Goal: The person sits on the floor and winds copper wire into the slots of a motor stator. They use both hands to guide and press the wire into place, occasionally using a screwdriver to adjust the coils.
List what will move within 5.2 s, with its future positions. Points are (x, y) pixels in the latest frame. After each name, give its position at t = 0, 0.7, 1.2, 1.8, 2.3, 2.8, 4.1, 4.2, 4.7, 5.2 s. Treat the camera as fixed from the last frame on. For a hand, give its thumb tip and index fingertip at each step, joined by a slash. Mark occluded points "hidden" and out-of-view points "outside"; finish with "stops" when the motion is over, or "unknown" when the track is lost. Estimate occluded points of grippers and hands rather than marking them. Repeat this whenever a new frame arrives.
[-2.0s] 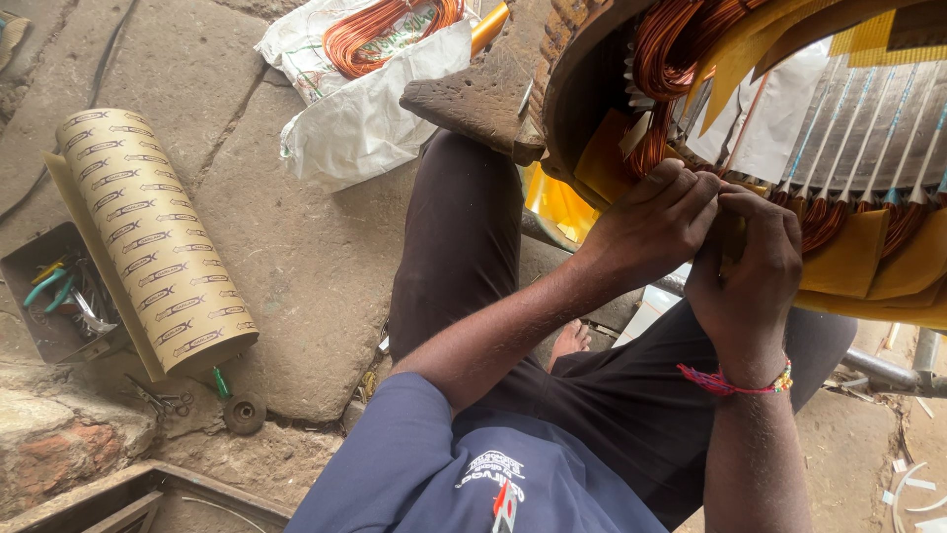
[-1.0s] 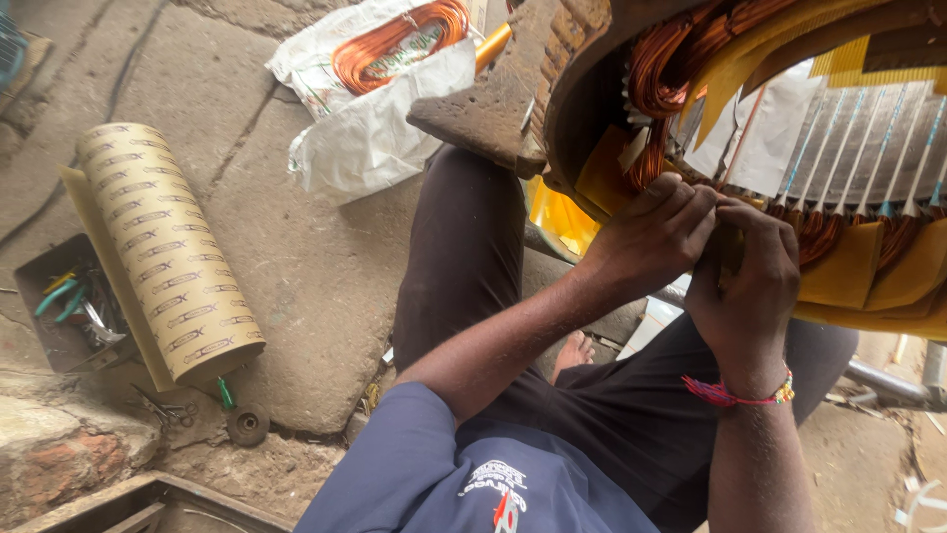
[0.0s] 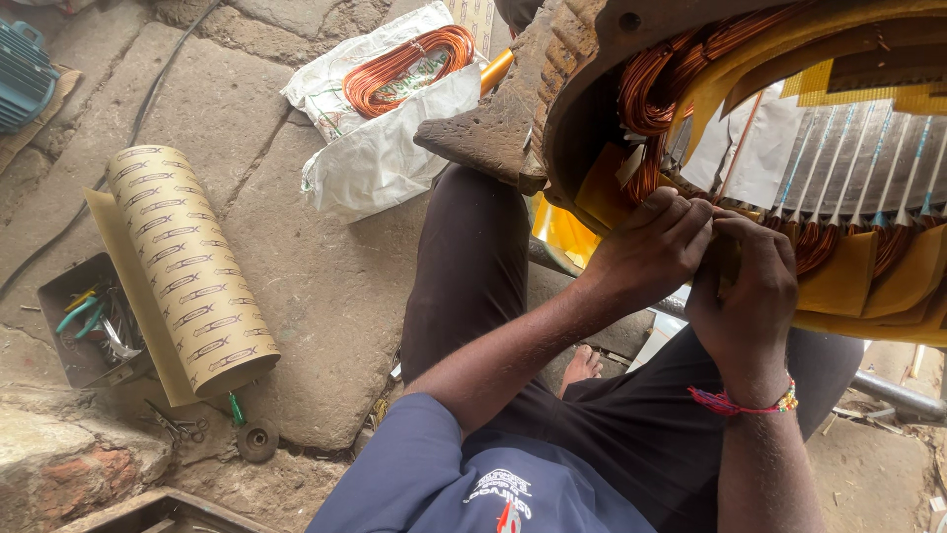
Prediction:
right hand: (711, 252)/(718, 225) (716, 251)/(723, 220) (730, 254)/(739, 222) (736, 257)/(745, 223) (719, 252)/(725, 228) (711, 251)/(716, 233) (711, 258)/(717, 224) stops

